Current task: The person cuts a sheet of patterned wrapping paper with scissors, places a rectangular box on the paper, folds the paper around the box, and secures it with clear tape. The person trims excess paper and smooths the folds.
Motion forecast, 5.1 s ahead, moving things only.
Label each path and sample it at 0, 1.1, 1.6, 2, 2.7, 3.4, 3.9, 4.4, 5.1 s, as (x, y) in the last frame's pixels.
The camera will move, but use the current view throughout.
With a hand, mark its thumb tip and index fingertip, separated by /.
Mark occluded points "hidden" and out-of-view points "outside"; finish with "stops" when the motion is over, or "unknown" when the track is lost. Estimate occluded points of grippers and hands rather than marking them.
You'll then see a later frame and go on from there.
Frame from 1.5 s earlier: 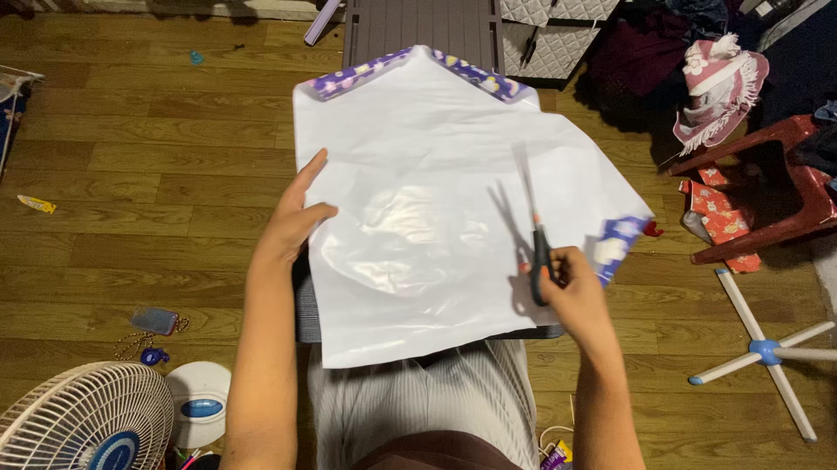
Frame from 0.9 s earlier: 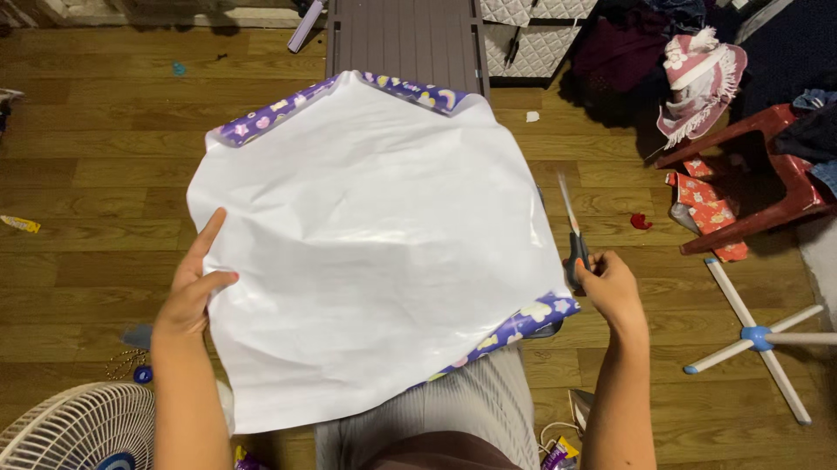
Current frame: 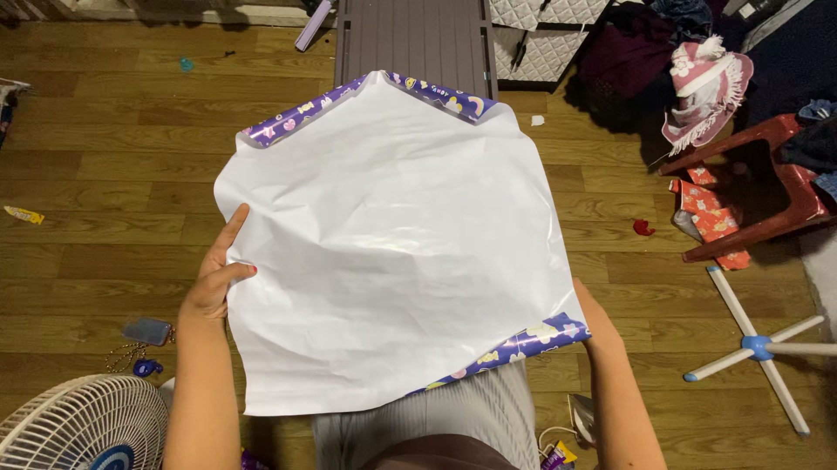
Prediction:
purple patterned wrapping paper with white back: (396, 245) (401, 215) (417, 239) (420, 235) (433, 245) (434, 248) (439, 251) (437, 206) (391, 196)
left hand: (251, 274)/(248, 212) (236, 219)/(219, 185) (240, 221)/(221, 187) (248, 218)/(234, 190) (240, 224)/(228, 210) (464, 267)/(450, 191) (448, 228)/(446, 211) (423, 146)/(415, 138) (365, 124)/(346, 110)
right hand: (545, 292)/(538, 282) (582, 187)/(582, 188) (601, 194)/(607, 192) (609, 198)/(612, 202) (640, 201)/(646, 202) (612, 201)/(621, 203) (615, 196)/(621, 198) (559, 200)/(630, 138) (553, 190)/(618, 119)

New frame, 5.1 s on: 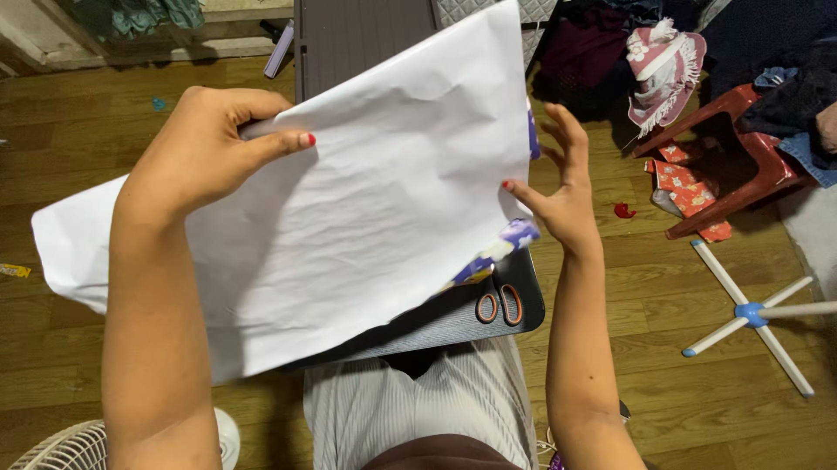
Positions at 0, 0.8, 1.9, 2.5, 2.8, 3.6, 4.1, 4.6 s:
purple patterned wrapping paper with white back: (347, 209) (327, 179) (346, 241) (351, 247) (350, 245) (357, 253) (401, 251) (423, 240)
left hand: (310, 143)/(293, 133) (308, 92)/(301, 83) (464, 304)/(466, 282) (469, 316)/(471, 295) (473, 333)/(478, 302) (448, 344)/(476, 316) (367, 343)/(386, 315) (291, 316)/(308, 299)
right hand: (504, 187)/(554, 115) (501, 231)/(498, 214) (508, 237)/(495, 231) (496, 288)/(494, 269) (502, 284)/(494, 270) (519, 307)/(507, 285) (560, 304)/(551, 285) (588, 292)/(582, 276)

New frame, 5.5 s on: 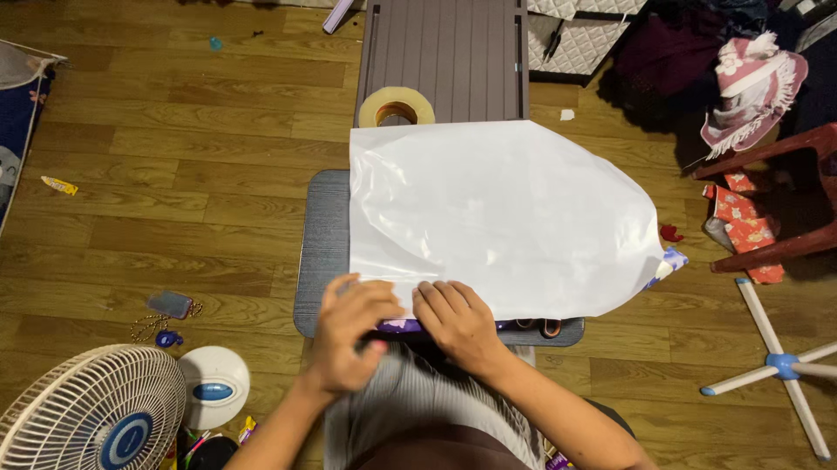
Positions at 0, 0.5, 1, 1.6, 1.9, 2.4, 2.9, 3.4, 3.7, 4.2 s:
purple patterned wrapping paper with white back: (497, 219) (500, 231) (471, 196) (455, 199) (458, 198) (447, 198) (453, 199) (454, 202) (459, 205) (454, 194)
left hand: (378, 334)/(389, 308) (351, 170)/(340, 131) (326, 193)/(334, 177) (313, 246)/(327, 229) (349, 252)/(357, 221) (345, 296)/(353, 246) (346, 296)/(356, 244) (351, 297)/(359, 243) (354, 302)/(361, 249) (346, 283)/(355, 239)
right hand: (426, 310)/(418, 289) (447, 329)/(438, 319) (496, 303)/(492, 299) (546, 305)/(517, 286) (557, 307)/(526, 286) (553, 296)/(554, 275) (551, 281)/(568, 264) (546, 308)/(544, 307) (549, 315)/(539, 307) (550, 293)/(544, 289)

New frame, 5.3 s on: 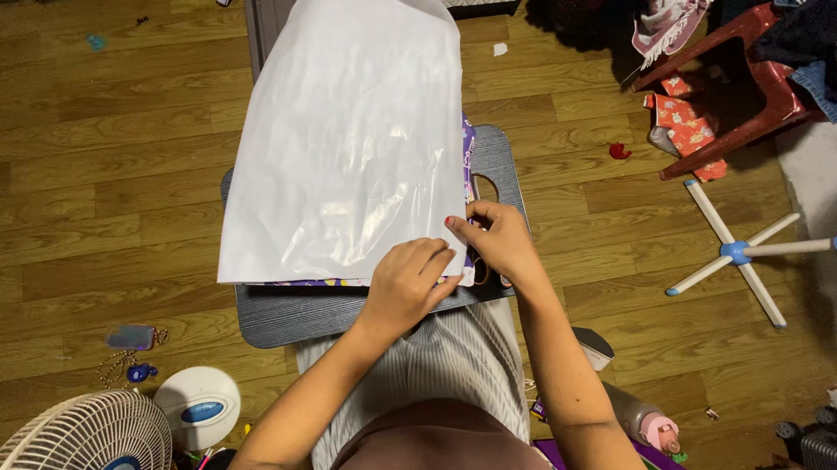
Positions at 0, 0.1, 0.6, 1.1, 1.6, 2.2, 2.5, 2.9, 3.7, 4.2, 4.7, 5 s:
purple patterned wrapping paper with white back: (351, 144) (350, 143) (357, 141) (360, 138) (358, 145) (356, 135) (352, 142) (343, 152) (325, 186) (321, 196) (304, 191) (312, 188)
left hand: (456, 278)/(451, 253) (456, 273)/(454, 258) (453, 280)/(454, 278) (456, 285)/(458, 271) (254, 208)/(244, 195) (271, 243)/(242, 192) (287, 267)/(237, 196) (295, 286)/(266, 215) (352, 294)/(296, 247) (382, 326)/(332, 278) stops
right hand: (452, 223)/(465, 232) (461, 213)/(462, 227) (462, 220)/(461, 228) (456, 223)/(454, 221) (459, 228)/(458, 224) (485, 210)/(482, 202) (488, 200)/(485, 193) (495, 179)/(492, 169) (515, 208)/(516, 204) (488, 176)/(487, 167) (477, 147)/(478, 148) (486, 156)/(489, 160)

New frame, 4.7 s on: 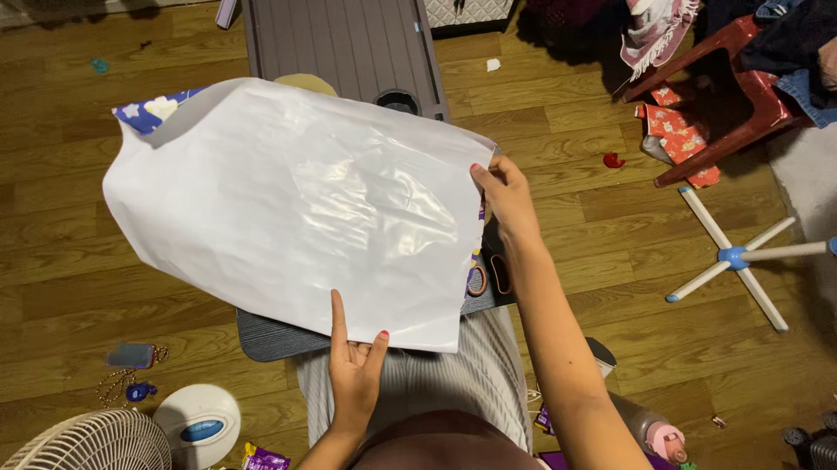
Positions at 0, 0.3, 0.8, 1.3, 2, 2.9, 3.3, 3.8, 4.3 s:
left hand: (384, 337)/(333, 294) (384, 337)/(334, 293) (385, 337)/(334, 294) (385, 337)/(339, 293) (384, 337)/(337, 296) (390, 331)/(368, 296) stops
right hand: (474, 165)/(475, 166) (483, 174)/(487, 177) (486, 180)/(486, 183) (490, 179)/(490, 184) (478, 164)/(485, 171) (468, 150)/(482, 142) (468, 152)/(480, 141) (469, 151)/(475, 146) (470, 149)/(478, 150)

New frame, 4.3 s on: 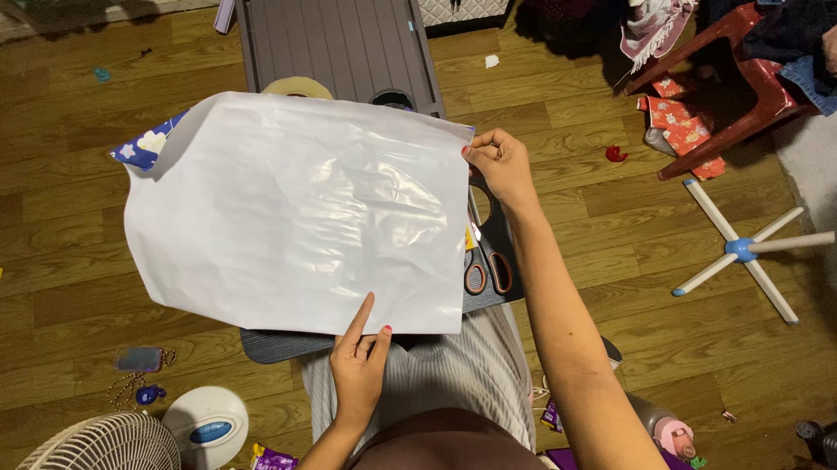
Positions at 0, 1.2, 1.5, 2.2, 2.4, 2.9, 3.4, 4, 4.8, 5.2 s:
purple patterned wrapping paper with white back: (303, 213) (306, 216) (309, 221) (323, 211) (326, 208) (340, 196) (345, 190) (348, 193) stops
left hand: (389, 332)/(370, 298) (424, 352)/(412, 294) (387, 250)/(385, 210) (412, 261)/(408, 245) (413, 259)/(409, 244) (434, 241)/(433, 223) (445, 234)/(445, 207) (447, 241)/(447, 206) (450, 243)/(447, 209) (460, 228)/(449, 207)
right hand: (464, 149)/(472, 149) (439, 102)/(439, 85) (438, 109)/(440, 89) (471, 102)/(481, 94) (477, 102)/(485, 93) (495, 81)/(502, 67) (496, 83)/(514, 64) (550, 210)/(529, 207) (470, 271)/(475, 260) (477, 284)/(481, 280)

